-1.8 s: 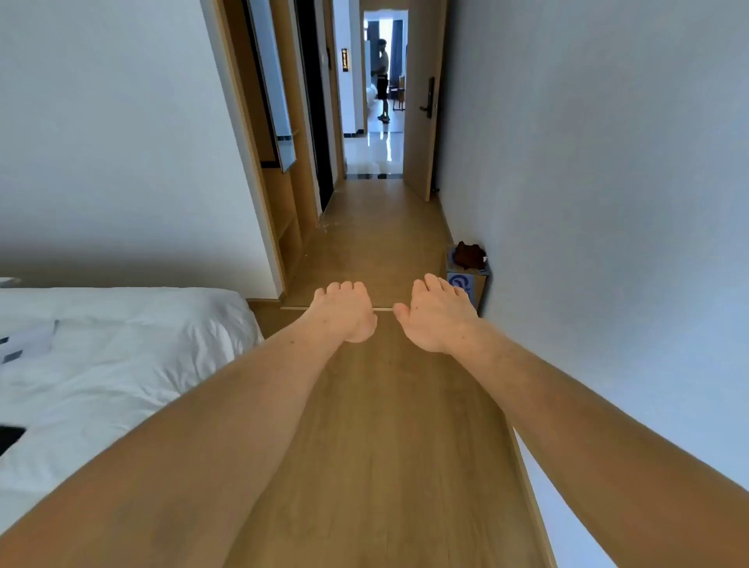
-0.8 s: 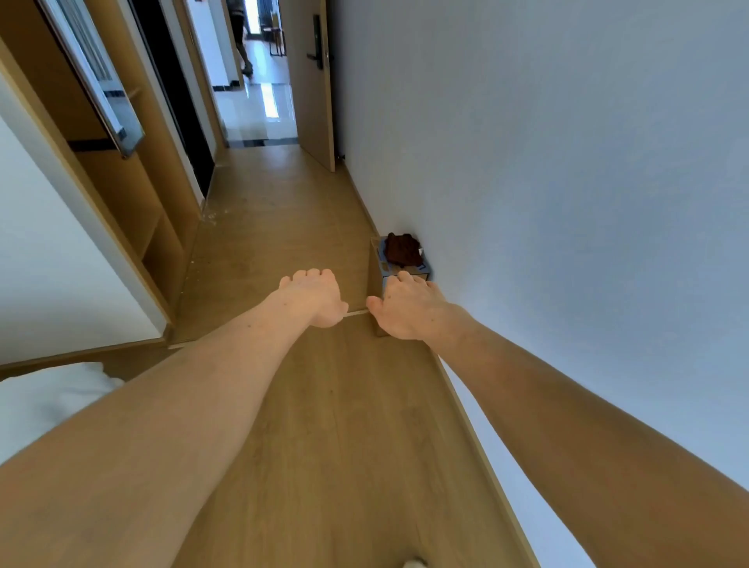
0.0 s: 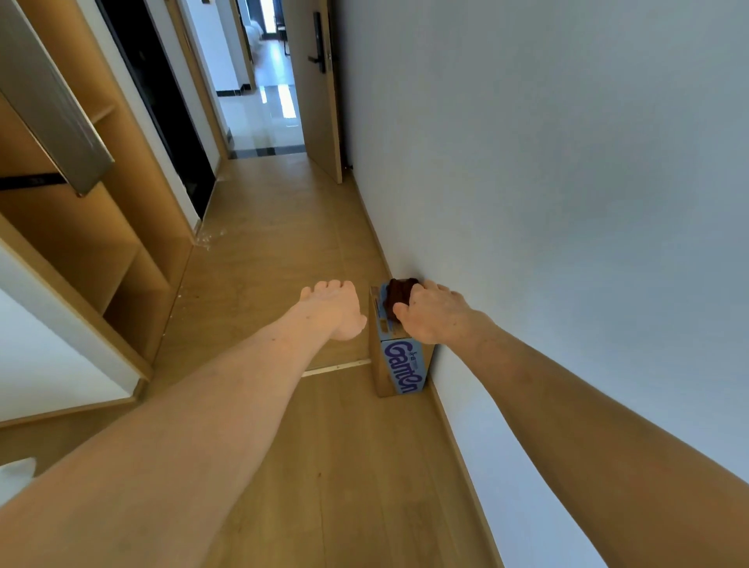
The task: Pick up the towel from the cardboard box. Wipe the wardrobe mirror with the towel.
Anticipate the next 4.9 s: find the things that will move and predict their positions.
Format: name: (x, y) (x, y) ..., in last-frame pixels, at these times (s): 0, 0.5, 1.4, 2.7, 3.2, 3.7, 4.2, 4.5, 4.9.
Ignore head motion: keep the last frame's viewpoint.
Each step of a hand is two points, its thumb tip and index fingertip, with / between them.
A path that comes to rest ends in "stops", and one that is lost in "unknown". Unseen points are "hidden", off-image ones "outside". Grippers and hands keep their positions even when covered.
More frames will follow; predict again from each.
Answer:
dark brown towel: (399, 295) (399, 295) (399, 295) (411, 294) (407, 292) (400, 270) (375, 223) (365, 184) (319, 117)
left hand: (362, 313)/(344, 284) (373, 249)/(366, 232) (379, 249)/(379, 242) (392, 305)/(410, 289) (396, 299)/(403, 295) (395, 272)/(401, 262) (369, 212)/(368, 214) (358, 172)/(356, 170) (308, 105)/(307, 103)
right hand: (398, 302)/(414, 296) (402, 241)/(417, 247) (396, 254)/(406, 258) (392, 310)/(413, 298) (408, 298)/(410, 297) (389, 278)/(406, 264) (382, 215)/(383, 216) (369, 174)/(367, 172) (326, 106)/(324, 102)

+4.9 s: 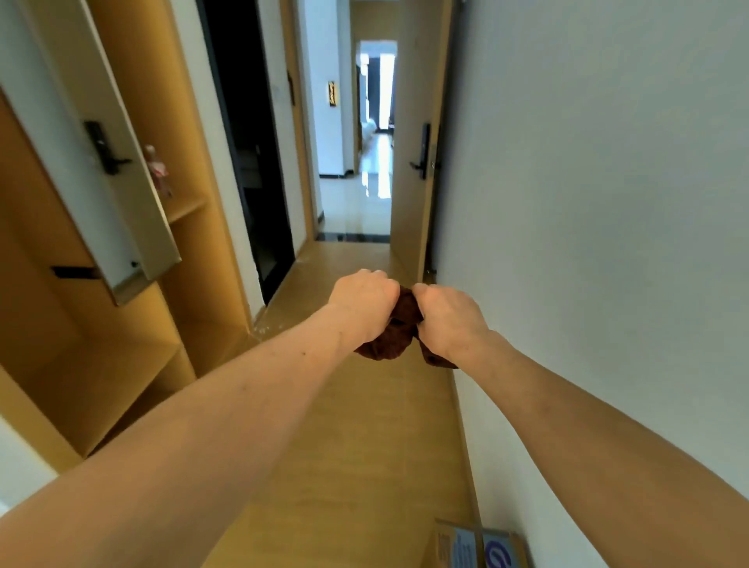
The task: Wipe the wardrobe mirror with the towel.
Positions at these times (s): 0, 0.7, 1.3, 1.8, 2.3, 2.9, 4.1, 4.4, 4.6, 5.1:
dark brown towel: (404, 326) (173, 233) (77, 198) (137, 146) (143, 100) (93, 24) outside outside outside outside
left hand: (387, 307)/(388, 300) (156, 214)/(160, 207) (54, 187)/(56, 175) (110, 135)/(108, 127) (124, 86)/(120, 73) (71, 5)/outside outside outside outside outside
right hand: (420, 314)/(417, 307) (194, 217)/(185, 212) (90, 182)/(82, 173) (147, 136)/(137, 126) (152, 94)/(139, 78) (105, 20)/(93, 4) outside outside (55, 1)/outside outside

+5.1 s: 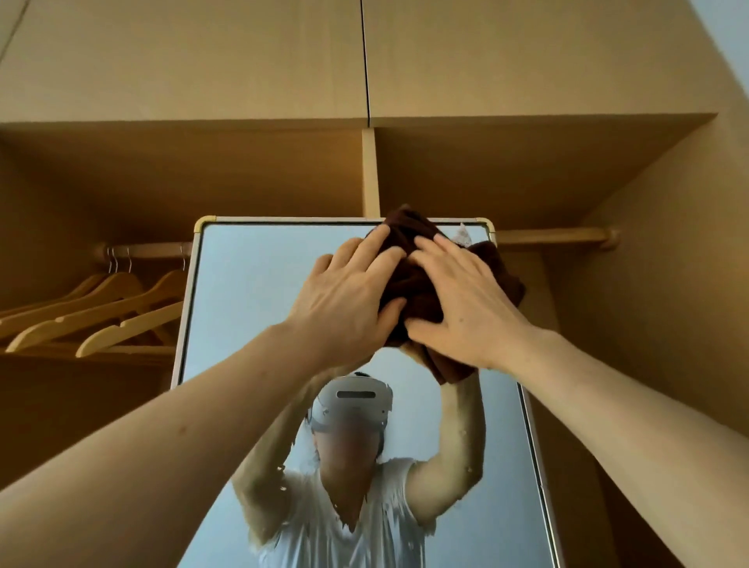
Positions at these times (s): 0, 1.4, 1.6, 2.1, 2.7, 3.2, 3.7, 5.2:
dark brown towel: (428, 287) (462, 308) (464, 337) (457, 349) (403, 304) (362, 347) (357, 452) (369, 393)
left hand: (402, 298)/(399, 249) (450, 311)/(440, 273) (452, 337)/(446, 295) (431, 355)/(426, 309) (383, 319)/(376, 263) (339, 281)/(345, 325) (325, 306)/(335, 295) (332, 281)/(326, 273)
right hand: (401, 317)/(401, 249) (445, 334)/(454, 271) (447, 353)/(467, 300) (423, 381)/(441, 310) (387, 331)/(391, 272) (373, 351)/(381, 287) (345, 339)/(340, 316) (386, 330)/(366, 320)

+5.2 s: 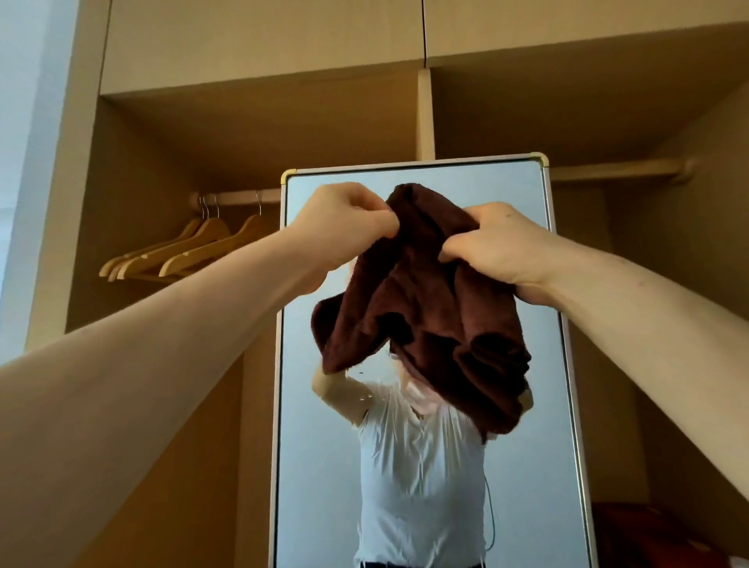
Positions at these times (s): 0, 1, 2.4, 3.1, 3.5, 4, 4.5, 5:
dark brown towel: (427, 305) (403, 330) (415, 230) (423, 221) (463, 244) (479, 268) (496, 255) (495, 229)
left hand: (399, 218)/(394, 212) (422, 213)/(421, 230) (394, 215)/(387, 184) (397, 205)/(395, 170) (444, 234)/(440, 191) (462, 262)/(456, 221) (474, 252)/(468, 214) (483, 222)/(474, 183)
right hand: (441, 257)/(425, 249) (428, 238)/(425, 272) (401, 224)/(383, 195) (411, 229)/(404, 193) (457, 254)/(448, 211) (476, 279)/(467, 235) (489, 273)/(483, 227) (496, 238)/(490, 195)

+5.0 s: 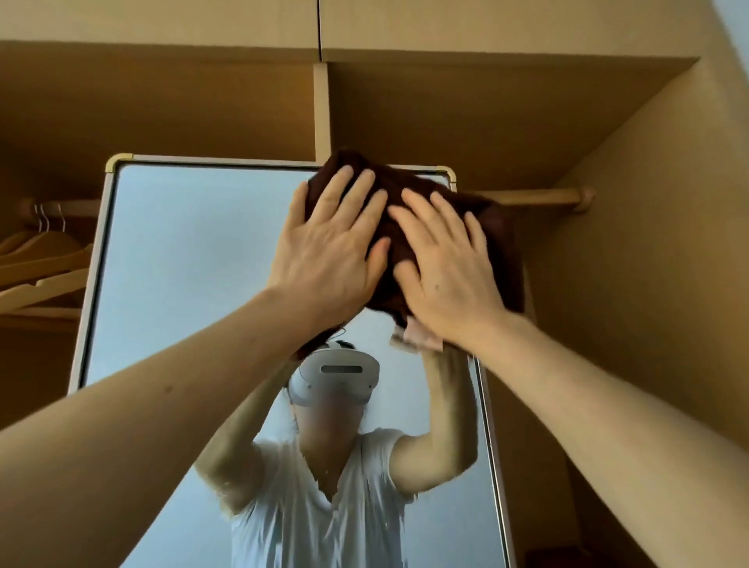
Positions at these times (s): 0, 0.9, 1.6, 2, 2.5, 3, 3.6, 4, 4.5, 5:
dark brown towel: (400, 246) (318, 287) (237, 237) (181, 265) (166, 290) (148, 296) (169, 325) (300, 347) (353, 353) (381, 283)
left hand: (384, 236)/(375, 190) (268, 277)/(266, 239) (89, 212)/(135, 244) (63, 211)/(133, 234) (30, 211)/(136, 258) (13, 207)/(120, 243) (65, 186)/(145, 263) (213, 223)/(195, 167) (334, 384)/(331, 314) (363, 305)/(359, 239)
right hand: (401, 256)/(394, 204) (286, 329)/(288, 257) (210, 247)/(199, 171) (151, 299)/(137, 236) (128, 338)/(112, 275) (99, 330)/(100, 262) (159, 365)/(156, 286) (277, 379)/(276, 312) (335, 388)/(339, 315) (374, 313)/(367, 243)

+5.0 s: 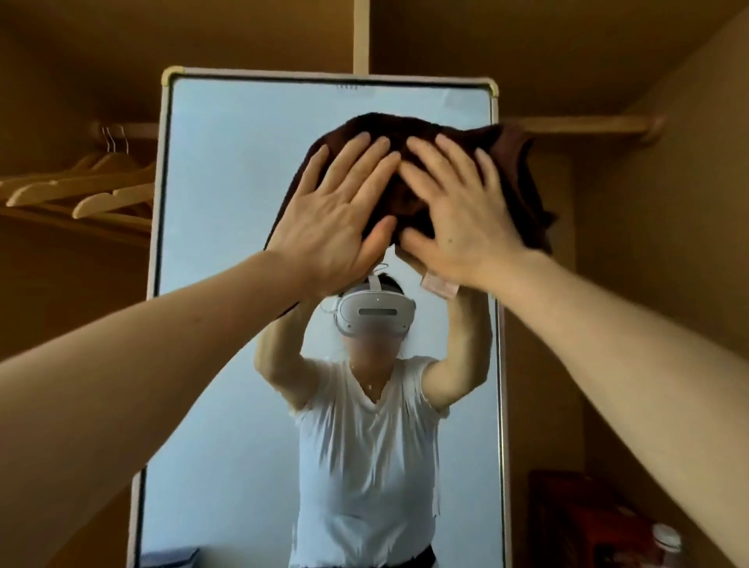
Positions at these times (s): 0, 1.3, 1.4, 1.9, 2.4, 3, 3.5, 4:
dark brown towel: (410, 199) (392, 205) (394, 242) (403, 219) (408, 248) (407, 307) (412, 318) (409, 219)
left hand: (391, 217)/(391, 154) (372, 232)/(375, 167) (375, 270)/(380, 205) (382, 248)/(389, 183) (386, 276)/(396, 210) (383, 340)/(397, 269) (391, 346)/(405, 274) (390, 245)/(398, 177)
right hand: (401, 228)/(399, 159) (393, 247)/(394, 177) (394, 285)/(397, 214) (405, 262)/(406, 190) (409, 295)/(412, 221) (398, 354)/(408, 278) (406, 357)/(417, 281) (408, 258)/(414, 187)

